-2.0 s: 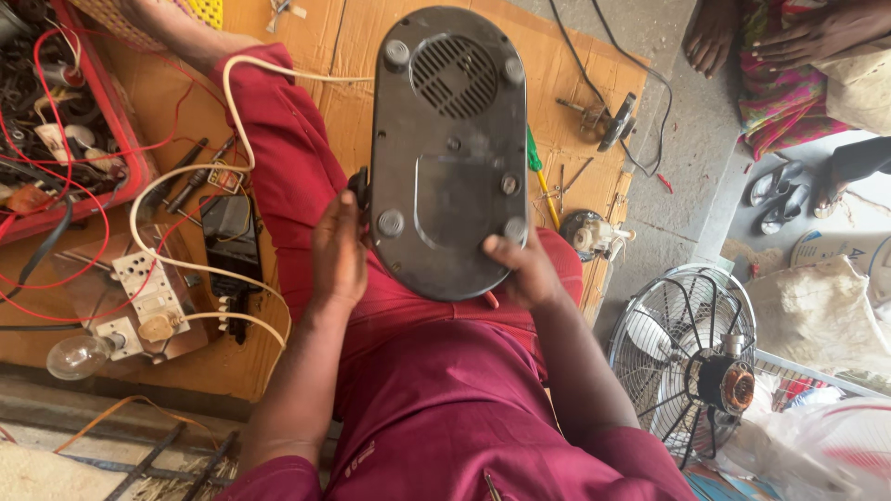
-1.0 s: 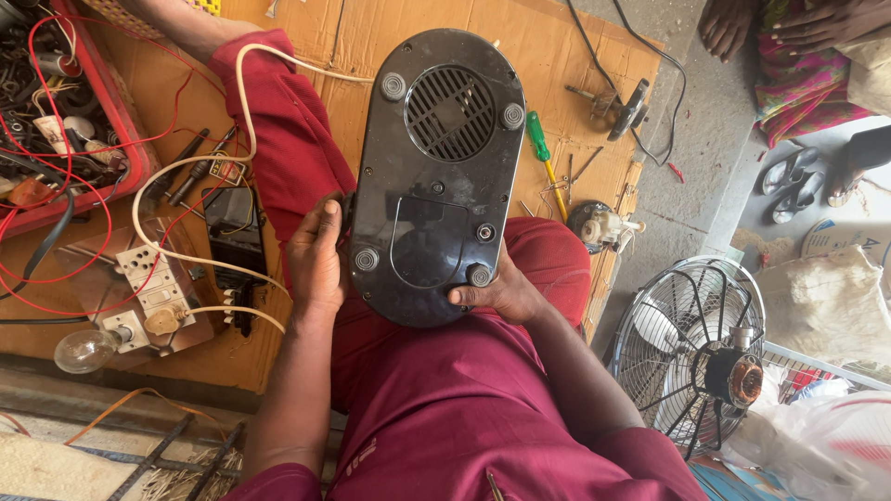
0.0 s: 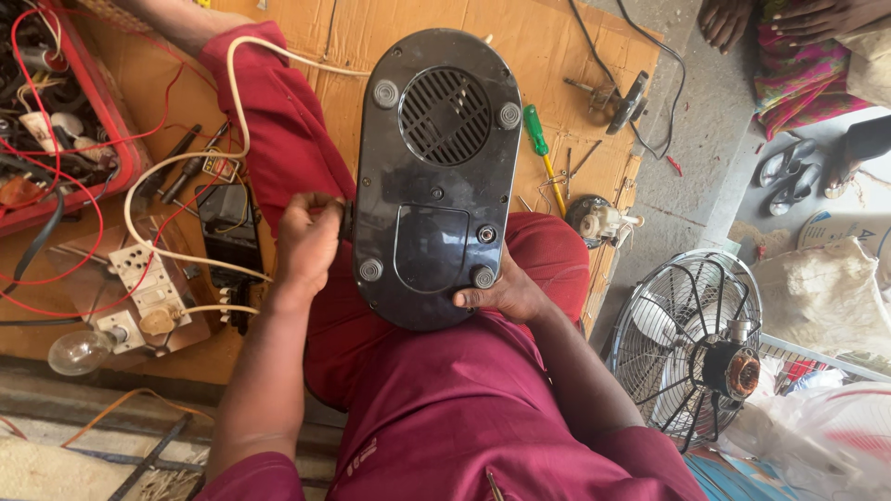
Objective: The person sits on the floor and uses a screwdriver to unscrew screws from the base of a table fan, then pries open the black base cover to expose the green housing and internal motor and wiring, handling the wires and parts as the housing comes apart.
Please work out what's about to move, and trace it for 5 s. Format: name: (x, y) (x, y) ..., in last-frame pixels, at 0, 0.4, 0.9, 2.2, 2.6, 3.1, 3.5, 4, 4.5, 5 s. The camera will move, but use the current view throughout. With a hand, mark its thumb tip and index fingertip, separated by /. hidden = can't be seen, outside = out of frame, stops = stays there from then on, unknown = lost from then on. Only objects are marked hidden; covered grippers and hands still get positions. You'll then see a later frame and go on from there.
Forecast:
black oval fan base: (437, 180) (433, 178) (421, 178) (339, 232) (387, 218) (387, 221) (386, 220) (388, 217) stops
screwdriver with green handle and yellow shaft: (547, 163) (547, 163) (547, 163) (535, 170) (626, 146) (780, 128) (725, 69) (714, 59) (689, 79) (654, 59)
left hand: (338, 200)/(336, 201) (328, 203)/(333, 211) (354, 259)/(359, 242) (285, 289)/(261, 249) (353, 185)/(319, 138) (445, 146)/(392, 67) (445, 145)/(394, 68) (447, 146)/(395, 67) stops
right hand: (455, 300)/(464, 225) (457, 298)/(464, 226) (531, 255)/(521, 220) (529, 168)/(532, 160) (616, 155)/(615, 142) outside/(880, 129) (840, 85)/outside (826, 53)/(879, 6) (807, 81)/(818, 49) (805, 46)/(841, 1)

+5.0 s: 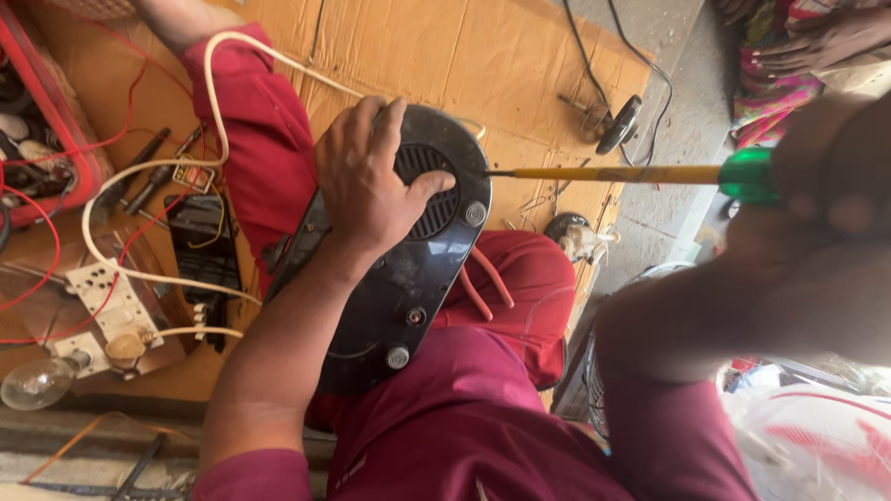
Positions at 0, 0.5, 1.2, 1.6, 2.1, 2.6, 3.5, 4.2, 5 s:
black oval fan base: (387, 253) (385, 255) (379, 257) (404, 297) (400, 277) (403, 277) (398, 271) (381, 252) (376, 249)
screwdriver with green handle and yellow shaft: (675, 174) (659, 182) (621, 150) (595, 171) (579, 154) (582, 139) (559, 126) (595, 139) (650, 139)
left hand: (448, 179)/(400, 100) (447, 177)/(400, 100) (445, 179)/(416, 112) (555, 180)/(557, 159) (532, 180)/(551, 145) (538, 186)/(546, 147) (533, 176)/(522, 147) (395, 171)/(407, 148) (339, 176)/(334, 158)
right hand: (815, 183)/(848, 135) (794, 191)/(835, 141) (788, 141)/(839, 94) (635, 205)/(693, 140) (595, 198)/(624, 121) (565, 175)/(609, 117) (545, 174)/(568, 134) (548, 171)/(575, 118) (585, 168)/(618, 124)

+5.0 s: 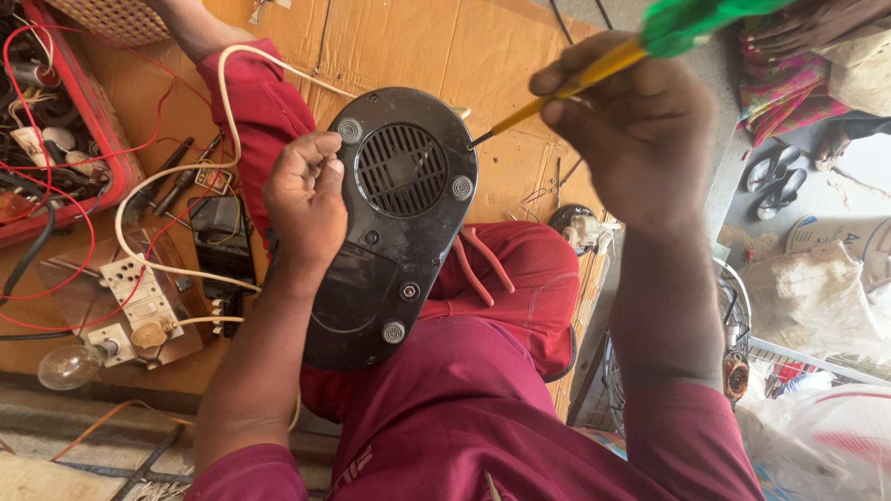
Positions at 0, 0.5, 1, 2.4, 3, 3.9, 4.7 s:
black oval fan base: (376, 230) (379, 229) (369, 225) (370, 231) (369, 255) (368, 226) (368, 226)
screwdriver with green handle and yellow shaft: (606, 67) (629, 47) outside (364, 42) (357, 24) outside outside
left hand: (338, 158)/(332, 140) (424, 167)/(421, 142) (351, 107)/(356, 76) (376, 92)/(375, 87) (384, 86)/(371, 94) (370, 50)/(357, 56) (376, 62)/(362, 48)
right hand: (549, 105)/(573, 55) (533, 92)/(577, 28) (450, 23)/outside outside outside outside (330, 14)/outside

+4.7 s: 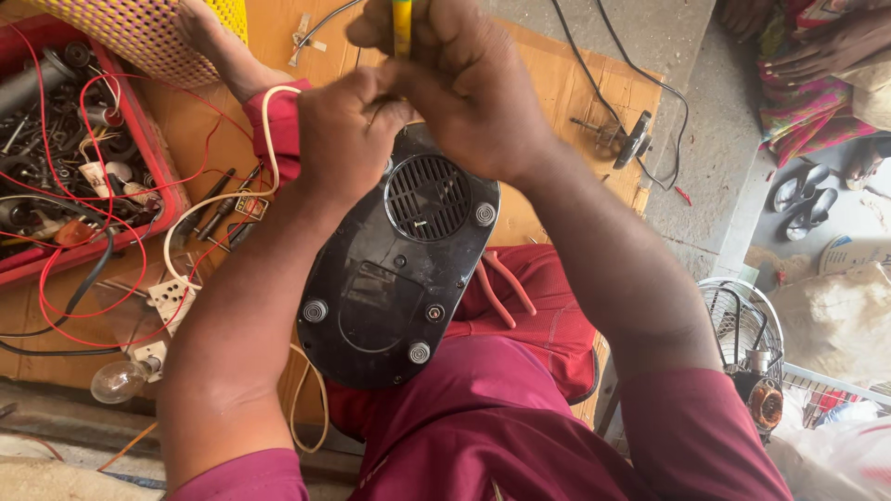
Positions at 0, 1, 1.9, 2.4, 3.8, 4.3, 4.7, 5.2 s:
black oval fan base: (401, 256) (395, 269) (406, 257) (420, 277) (373, 255) (384, 249) (410, 244) (428, 238)
screwdriver with green handle and yellow shaft: (402, 35) (376, 49) (524, 32) (565, 80) (719, 206) (652, 267) (733, 258) (802, 244)
left hand: (409, 102)/(397, 90) (412, 168)/(385, 140) (327, 131)/(329, 110) (389, 167)/(400, 155) (316, 294)/(307, 287) (341, 307)/(330, 300) (380, 308)/(364, 285) (399, 317)/(352, 280)
right hand: (376, 69)/(373, 20) (373, 95)/(375, 56) (471, 85)/(486, 46) (496, 140)/(506, 106) (706, 204)/(718, 191) (657, 265)/(667, 256) (815, 267)/(784, 251) outside

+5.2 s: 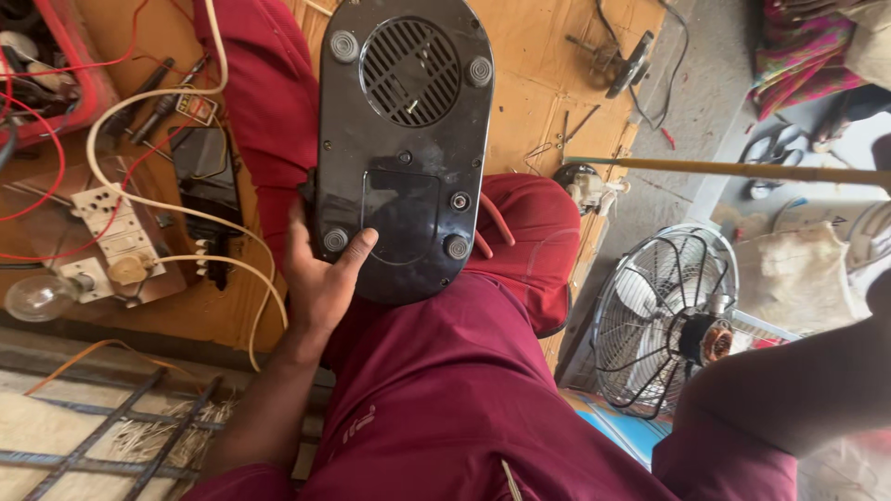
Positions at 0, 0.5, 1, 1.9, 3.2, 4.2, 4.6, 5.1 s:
black oval fan base: (404, 150) (409, 144) (415, 144) (397, 122) (396, 138) (409, 150) (411, 151) (422, 139)
screwdriver with green handle and yellow shaft: (794, 173) (545, 71) (447, 37) hidden hidden (334, 78) (342, 88) (652, 21)
left hand: (368, 234)/(316, 193) (379, 191)/(317, 134) (383, 188)/(319, 129) (354, 182)/(324, 155) (234, 163)/(213, 149) (365, 128)/(323, 82) (373, 142)/(326, 87) (363, 162)/(361, 111)
right hand: outside (648, 49)/outside (508, 8)/outside outside/(16, 209) outside (320, 123)/(312, 69) (329, 122)/(306, 70) (541, 74)/(575, 28)

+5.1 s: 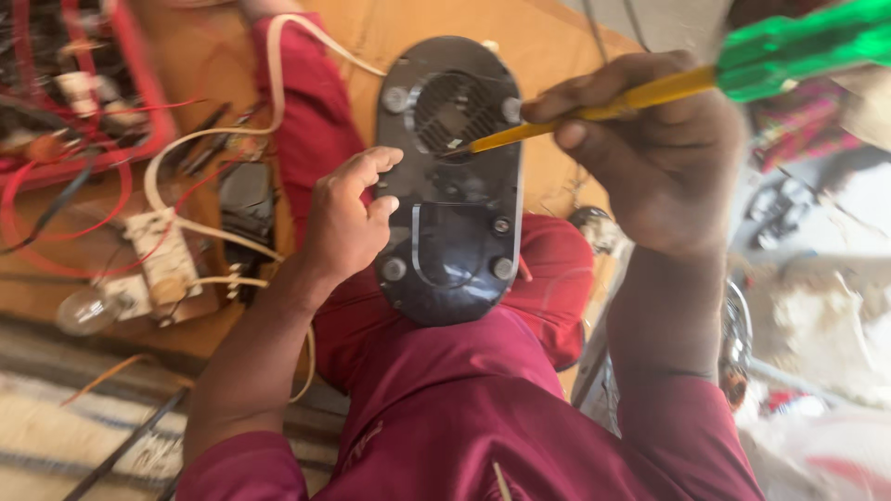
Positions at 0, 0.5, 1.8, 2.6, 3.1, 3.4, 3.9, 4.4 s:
black oval fan base: (450, 181) (452, 177) (454, 184) (440, 190) (431, 191) (425, 191) stops
screwdriver with green handle and yellow shaft: (668, 89) (733, 167) (638, 162) (585, 193) (537, 161) (521, 150) (504, 162) hidden
left hand: (394, 200)/(397, 154) (515, 182)/(538, 161) (561, 190)/(570, 182) (523, 200)/(527, 191) (512, 194)/(509, 180) (503, 193)/(500, 180) (501, 191)/(498, 179) (491, 188)/(497, 174)
right hand: (569, 129)/(601, 93) (646, 183)/(676, 159) (583, 174)/(611, 160) (883, 152)/(758, 157) (791, 43)/outside (754, 71)/(754, 0) (736, 76)/(740, 5) (720, 95)/(709, 49)

